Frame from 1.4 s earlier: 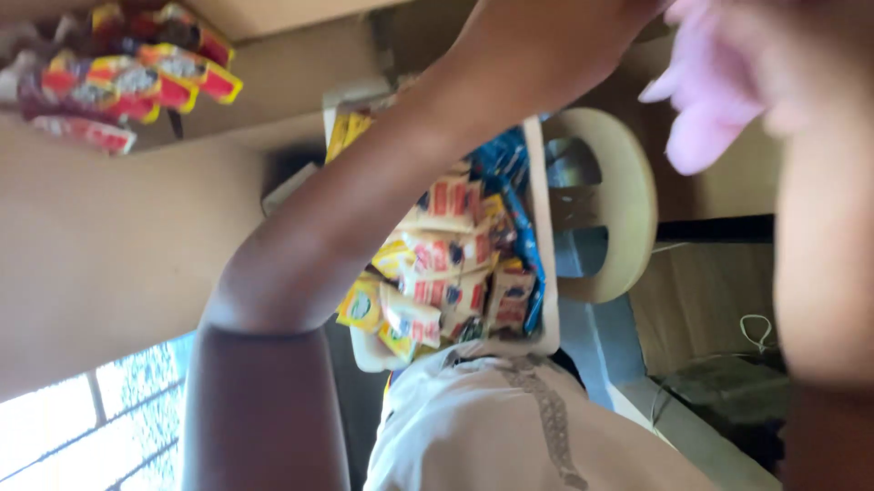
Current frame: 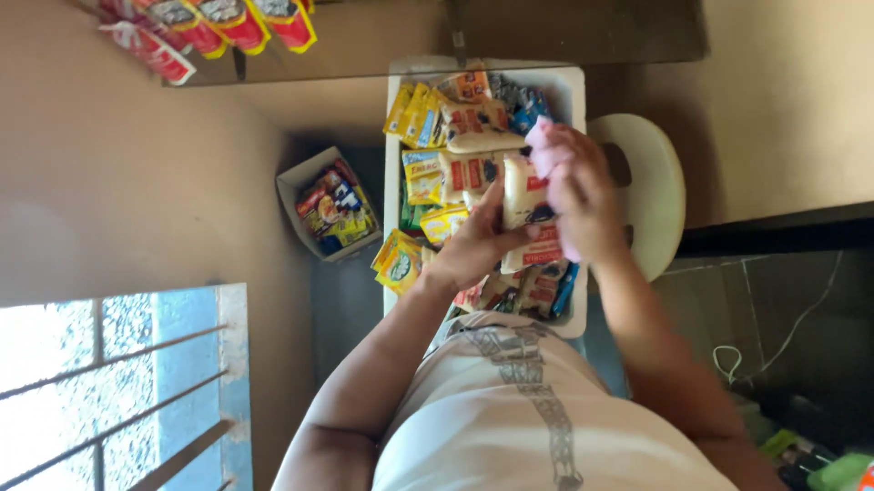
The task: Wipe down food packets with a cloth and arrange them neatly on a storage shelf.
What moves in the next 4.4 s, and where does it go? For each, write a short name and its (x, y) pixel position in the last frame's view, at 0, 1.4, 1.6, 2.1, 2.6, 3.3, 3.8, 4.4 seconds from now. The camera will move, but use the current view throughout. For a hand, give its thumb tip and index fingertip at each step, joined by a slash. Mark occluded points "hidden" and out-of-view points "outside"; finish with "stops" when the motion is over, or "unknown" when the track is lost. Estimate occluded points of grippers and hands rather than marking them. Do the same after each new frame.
pink cloth: (549, 153) (560, 224) (562, 229) (561, 195) (565, 163) (518, 167) (517, 174) (555, 168)
white sugar packet with red label: (530, 211) (504, 210) (501, 194) (475, 180) (507, 208) (486, 177) (478, 175) (492, 188)
left hand: (538, 231)/(522, 162) (488, 179)/(500, 168) (452, 178)/(487, 163) (497, 214)/(483, 179) (516, 238)/(512, 193) (483, 188)/(500, 172) (493, 186)/(498, 161) (487, 184)/(491, 169)
right hand: (551, 167)/(542, 150) (563, 185)/(559, 170) (550, 211)/(548, 180) (549, 202)/(555, 163) (553, 147)/(555, 139) (534, 159)/(548, 119) (510, 158)/(544, 94) (554, 163)/(545, 133)

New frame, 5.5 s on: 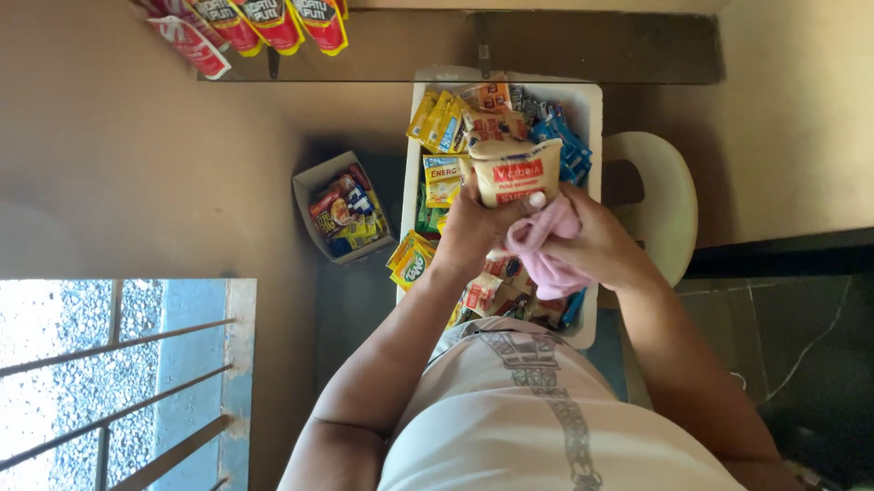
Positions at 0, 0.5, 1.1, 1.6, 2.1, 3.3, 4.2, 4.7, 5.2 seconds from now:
pink cloth: (546, 245) (577, 209) (593, 230) (694, 154) outside outside outside (549, 212) (556, 240)
white sugar packet with red label: (516, 184) (528, 211) (530, 188) (637, 91) outside outside hidden hidden hidden
cream sugar packet with red label: hidden hidden hidden (572, 203) (572, 203) (572, 203) (572, 203) (572, 203) (522, 198)
left hand: (536, 200)/(523, 172) (549, 230)/(530, 195) (535, 191)/(521, 171) (625, 147)/(586, 52) outside outside unknown
right hand: (545, 247)/(539, 196) (569, 213)/(564, 177) (580, 225)/(577, 180) (681, 141)/(690, 96) outside outside outside (543, 203)/(556, 181) (547, 239)/(555, 201)

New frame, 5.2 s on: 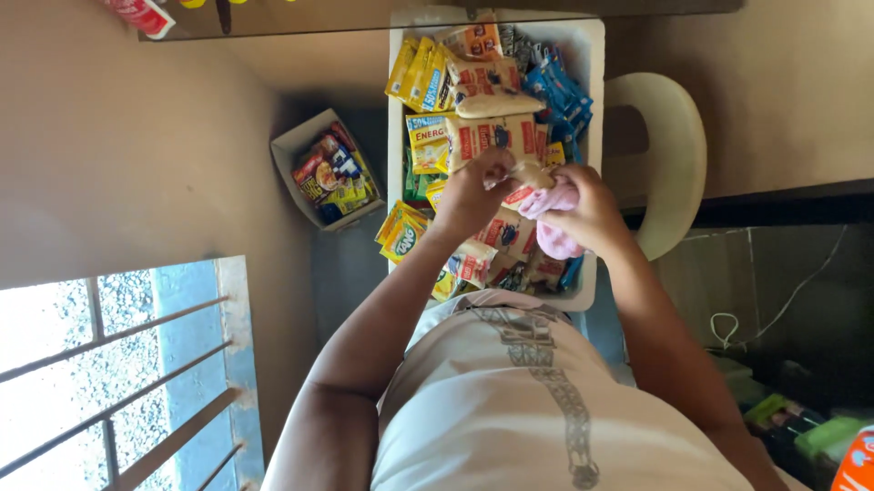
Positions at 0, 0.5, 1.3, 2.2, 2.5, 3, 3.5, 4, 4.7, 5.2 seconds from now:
pink cloth: (554, 215) (580, 213) (574, 139) (533, 211) (554, 210) (620, 171) (612, 156) (612, 173) (624, 152) (589, 204)
cream sugar packet with red label: (522, 185) (496, 206) (513, 247) (480, 205) (484, 199) (505, 200) (534, 241) (542, 226) (529, 234) (480, 194)
left hand: (516, 178)/(508, 156) (503, 181)/(511, 166) (530, 223)/(535, 189) (496, 189)/(485, 136) (501, 184)/(509, 150) (526, 206)/(518, 161) (541, 231)/(524, 156) (547, 205)/(524, 157) (538, 212)/(534, 187) (509, 195)/(494, 147)
right hand: (545, 214)/(554, 174) (571, 195)/(579, 174) (574, 145)/(585, 102) (523, 213)/(544, 166) (547, 210)/(554, 172) (586, 193)/(596, 130) (574, 158)/(574, 128) (608, 146)/(591, 130) (628, 136)/(608, 118) (574, 202)/(570, 147)

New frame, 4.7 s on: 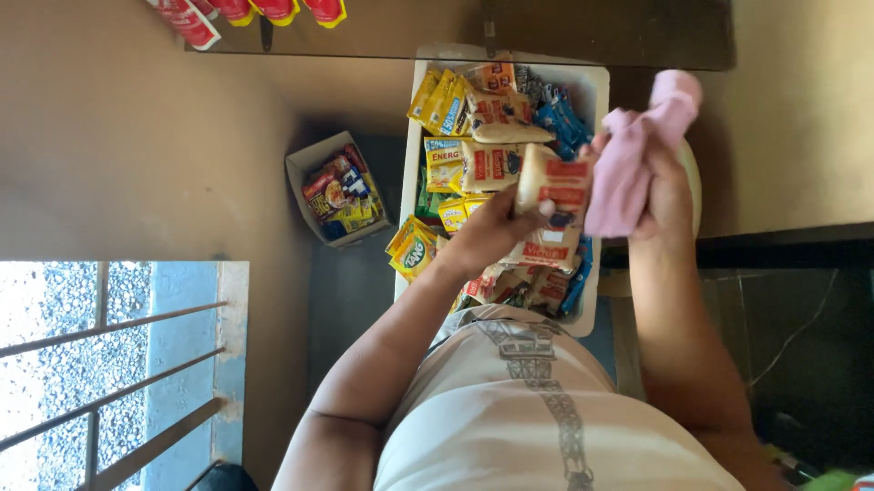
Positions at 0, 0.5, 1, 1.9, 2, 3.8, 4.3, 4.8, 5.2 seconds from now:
pink cloth: (632, 157) (598, 205) (622, 203) outside outside outside (564, 190) (543, 190) (533, 140)
cream sugar packet with red label: (552, 205) (507, 158) (572, 147) outside outside hidden hidden hidden hidden
left hand: (550, 212)/(546, 192) (525, 193)/(512, 151) (572, 198)/(559, 162) outside outside outside (491, 163)/(477, 140) (475, 160)/(466, 135) (487, 134)/(511, 130)
right hand: (636, 141)/(618, 127) (584, 202)/(582, 155) (604, 201)/(608, 154) outside outside outside (550, 172)/(553, 155) (530, 181)/(532, 171) (543, 155)/(572, 111)

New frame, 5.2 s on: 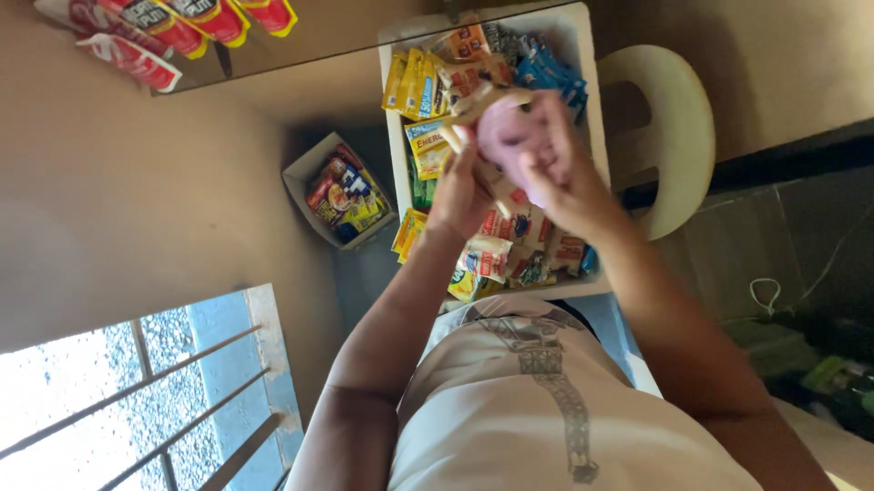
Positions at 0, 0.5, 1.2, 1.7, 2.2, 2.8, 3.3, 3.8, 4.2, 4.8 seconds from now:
pink cloth: (516, 136) (544, 131) (547, 209) (593, 198) outside outside outside outside outside (540, 158)
brown sugar packet with red label: (481, 153) (527, 198) (479, 139) (567, 116) outside outside outside outside hidden hidden
left hand: (468, 135)/(493, 122) (519, 157)/(528, 152) (453, 120)/(467, 103) (541, 104)/(524, 53) outside outside outside outside outside (473, 144)/(452, 136)
right hand: (530, 150)/(551, 96) (545, 122)/(547, 103) (533, 182)/(538, 164) (576, 169)/(585, 116) outside outside outside outside outside (522, 132)/(528, 125)

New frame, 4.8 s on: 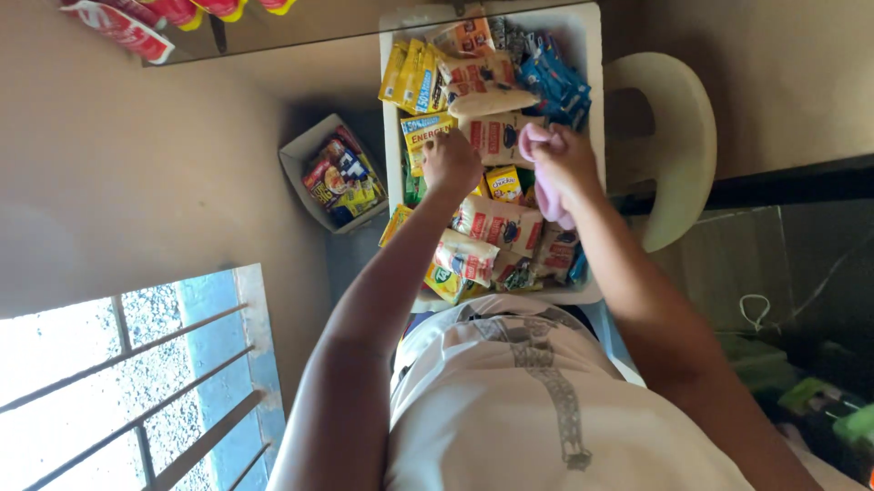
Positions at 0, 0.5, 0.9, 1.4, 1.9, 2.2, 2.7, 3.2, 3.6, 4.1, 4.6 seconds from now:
pink cloth: (546, 175) (557, 179) (546, 242) (534, 140) (561, 163) (528, 222) (492, 252) (500, 140) (513, 136) (525, 201) (518, 165)
brown sugar packet with red label: (493, 139) (508, 140) (484, 143) (487, 186) (497, 208) (471, 177) (466, 197) (483, 234) (497, 233) (460, 206) (456, 201)
left hand: (478, 154)/(457, 143) (491, 159)/(474, 134) (464, 115)/(477, 106) (487, 153)/(515, 147) (533, 177)/(527, 148) (478, 151)/(486, 134) (438, 150)/(494, 132) (453, 166)/(513, 160) (458, 168)/(524, 164) (433, 146)/(479, 151) (479, 183)/(490, 156)
right hand: (530, 147)/(537, 139) (546, 157)/(554, 138) (551, 185)/(546, 169) (524, 138)/(533, 129) (550, 133)/(553, 125) (504, 214)/(506, 174) (490, 261)/(481, 209) (501, 155)/(497, 124) (502, 150)/(498, 122) (515, 212)/(516, 169) (506, 178)/(520, 122)

